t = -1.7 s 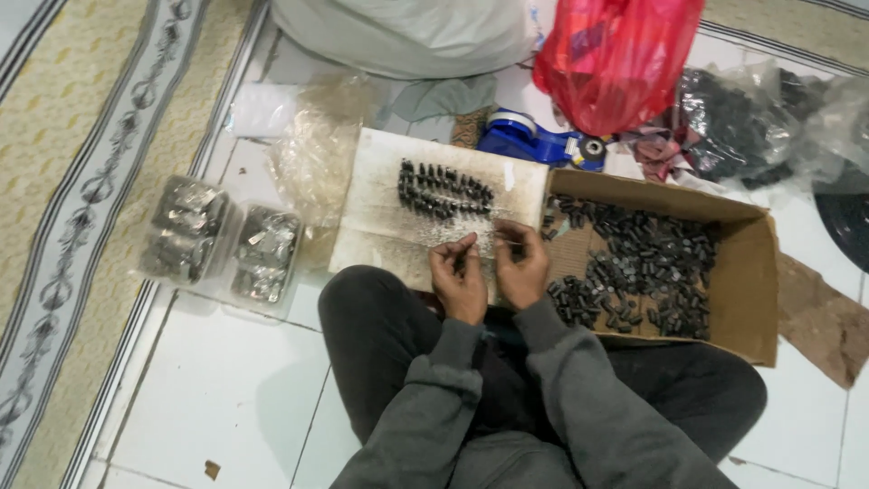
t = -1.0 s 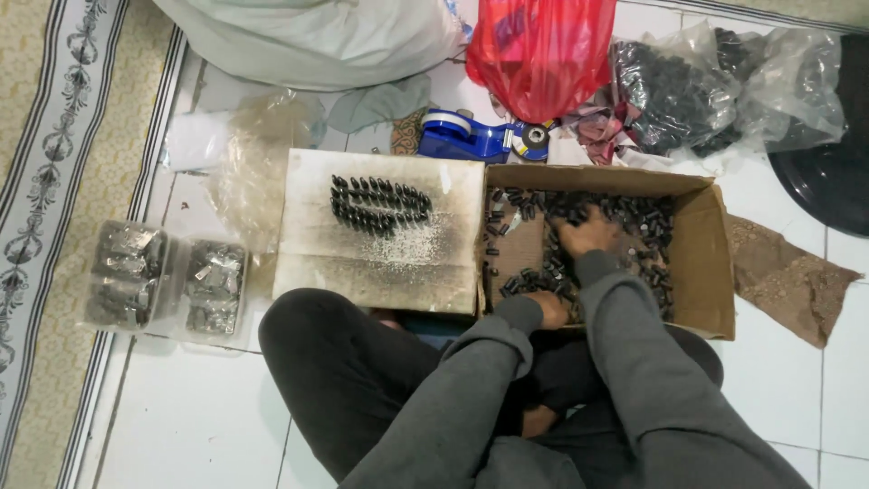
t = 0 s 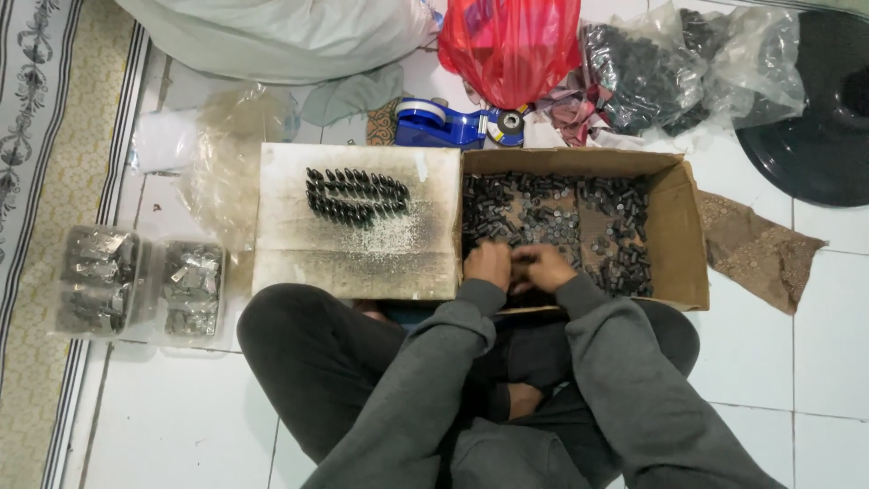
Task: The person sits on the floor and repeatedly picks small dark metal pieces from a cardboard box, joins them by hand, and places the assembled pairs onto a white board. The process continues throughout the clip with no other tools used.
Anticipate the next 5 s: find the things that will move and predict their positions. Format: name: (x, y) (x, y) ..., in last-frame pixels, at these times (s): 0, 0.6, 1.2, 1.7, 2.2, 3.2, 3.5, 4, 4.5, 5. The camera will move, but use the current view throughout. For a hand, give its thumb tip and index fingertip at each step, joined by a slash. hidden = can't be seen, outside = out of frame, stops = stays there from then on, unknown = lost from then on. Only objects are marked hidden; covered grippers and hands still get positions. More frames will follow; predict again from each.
small dark metal piece: hidden hidden (477, 234) (454, 235) (458, 229) (450, 233) (451, 240) (457, 244) (449, 244) (395, 233)
small dark metal piece: hidden hidden (527, 252) (527, 236) (473, 226) (457, 233) (459, 236) (465, 243) (457, 242) hidden
left hand: (500, 256)/(496, 251) (499, 255)/(497, 250) (480, 235)/(485, 234) (453, 237)/(458, 237) (453, 237)/(451, 230) (450, 239)/(441, 236) (449, 242)/(441, 238) (456, 248)/(445, 243) (442, 248)/(436, 242) (392, 248)/(375, 234)
right hand: (512, 268)/(507, 257) (535, 248)/(543, 237) (526, 256)/(530, 249) (530, 237)/(532, 232) (474, 229)/(478, 224) (462, 237)/(458, 230) (467, 235)/(464, 228) (470, 240)/(462, 235) (462, 244)/(459, 233) (404, 240)/(402, 231)

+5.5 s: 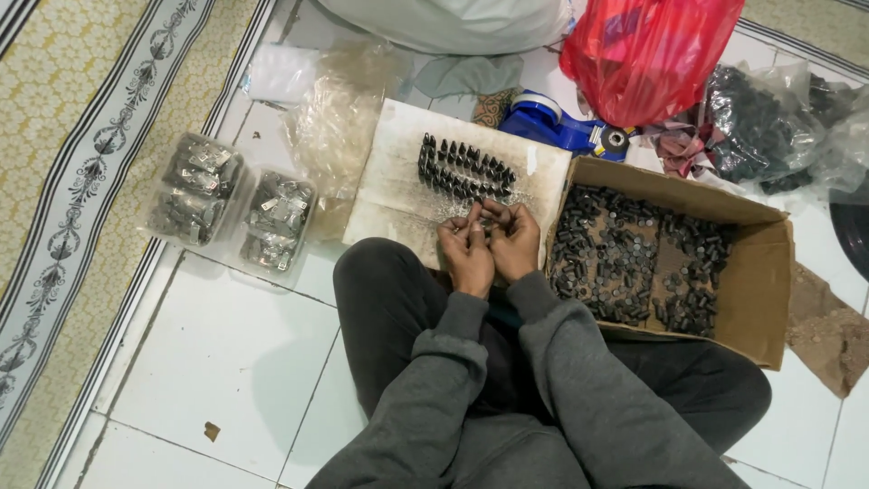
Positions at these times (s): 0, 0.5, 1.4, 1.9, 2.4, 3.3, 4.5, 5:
left hand: (475, 226)/(465, 223) (475, 225)/(466, 222) (568, 272)/(564, 273) (574, 273)/(568, 278) (587, 260)/(570, 239) (565, 254)/(565, 240) (557, 267)/(557, 255) (554, 259)/(550, 248)
right hand: (493, 223)/(501, 224) (493, 228)/(496, 222) (591, 261)/(592, 254) (598, 260)/(599, 260) (588, 257)/(591, 250) (574, 271)/(578, 265) (564, 267)/(563, 260) (561, 266)/(563, 251)

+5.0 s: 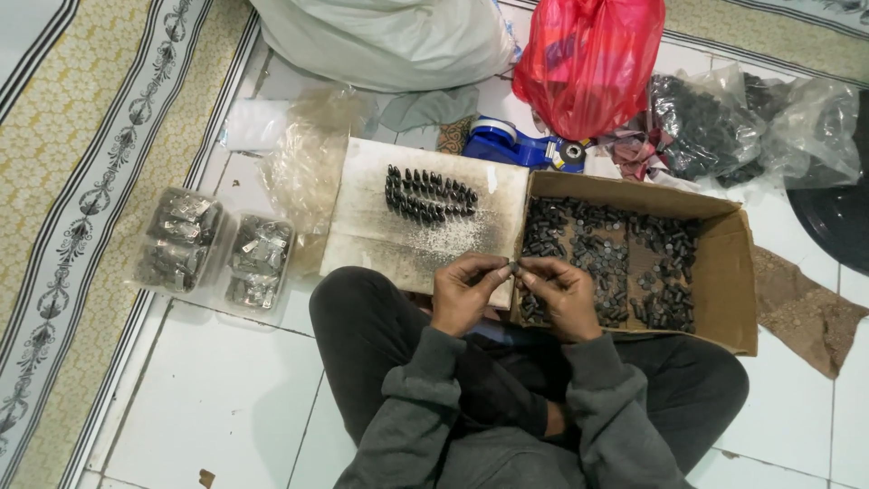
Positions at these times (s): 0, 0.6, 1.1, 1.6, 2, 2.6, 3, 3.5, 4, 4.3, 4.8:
small dark metal piece: (513, 268) (464, 235) (458, 229) (456, 228) hidden hidden hidden hidden hidden hidden hidden
small dark metal piece: hidden hidden hidden hidden hidden hidden hidden (567, 252) (534, 255) (526, 257) (522, 265)
small dark metal piece: hidden hidden hidden hidden hidden hidden hidden (586, 246) (547, 254) (537, 255) (528, 267)
left hand: (510, 269)/(506, 259) (462, 248)/(458, 244) (452, 247)/(449, 250) (453, 248)/(447, 249) (508, 257)/(506, 254) (541, 278)/(534, 280) (535, 280)/(527, 285) (567, 262)/(556, 257) (531, 258)/(528, 252) (522, 260)/(516, 255) (518, 265)/(511, 262)
right hand: (520, 275)/(521, 261) (471, 241)/(471, 233) (467, 237)/(468, 240) (463, 238)/(464, 239) (556, 236)/(561, 234) (560, 276)/(558, 283) (562, 267)/(559, 274) (585, 253)/(594, 248) (547, 257)/(553, 251) (538, 260)/(544, 254) (527, 268)/(529, 261)

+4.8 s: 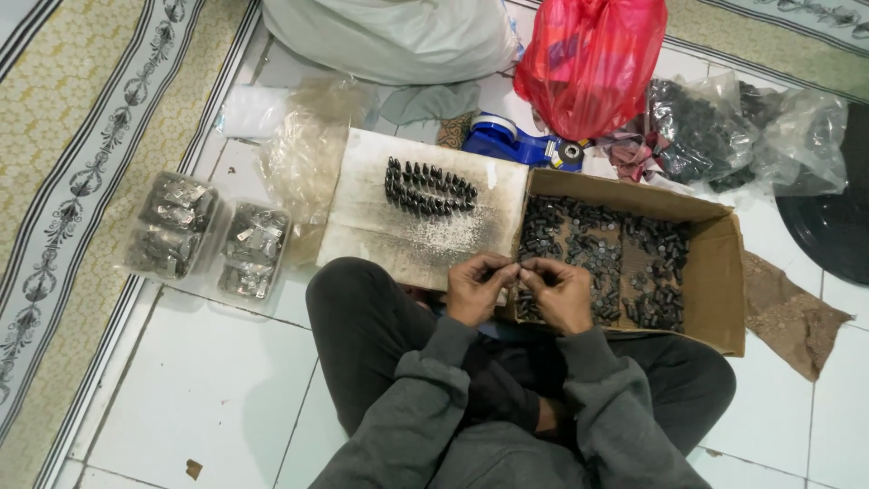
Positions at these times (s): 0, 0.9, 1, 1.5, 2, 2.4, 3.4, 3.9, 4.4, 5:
small dark metal piece: (517, 265) (509, 254) (507, 255) (484, 250) (463, 230) (458, 228) hidden hidden hidden hidden
left hand: (513, 265)/(507, 262) (503, 257)/(499, 254) (501, 257)/(497, 255) (475, 256)/(468, 241) (456, 247)/(447, 241) (452, 242)/(443, 236) (470, 250)/(457, 246) (545, 280)/(545, 288) (541, 264)/(539, 265) (558, 227)/(565, 215)
right hand: (522, 268)/(524, 261) (518, 259)/(513, 261) (516, 258)/(513, 260) (498, 253)/(498, 256) (478, 235)/(477, 224) (471, 232)/(469, 228) (568, 231)/(576, 225) (557, 287)/(550, 276) (553, 296)/(557, 289) (582, 248)/(587, 244)

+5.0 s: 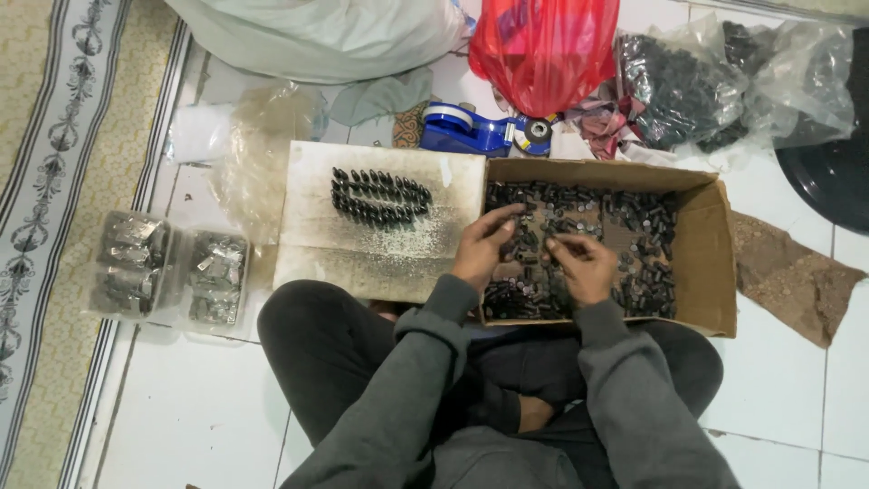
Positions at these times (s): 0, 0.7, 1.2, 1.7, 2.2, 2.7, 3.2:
small dark metal piece: (520, 217) (452, 248) (442, 269) (459, 271) (442, 267) (438, 261) (450, 264)
small dark metal piece: (549, 238) (501, 260) (538, 264) (504, 263) (464, 267) (464, 274) (461, 266)
left hand: (510, 223)/(519, 207) (453, 254)/(454, 250) (446, 275)/(440, 261) (460, 274)/(450, 269) (437, 270)/(437, 252) (432, 262)/(430, 254) (448, 273)/(443, 261)
right hand: (545, 238)/(552, 233) (506, 261)/(514, 256) (541, 267)/(541, 258) (506, 270)/(513, 261) (468, 273)/(473, 261) (470, 276)/(473, 266) (463, 271)/(472, 258)

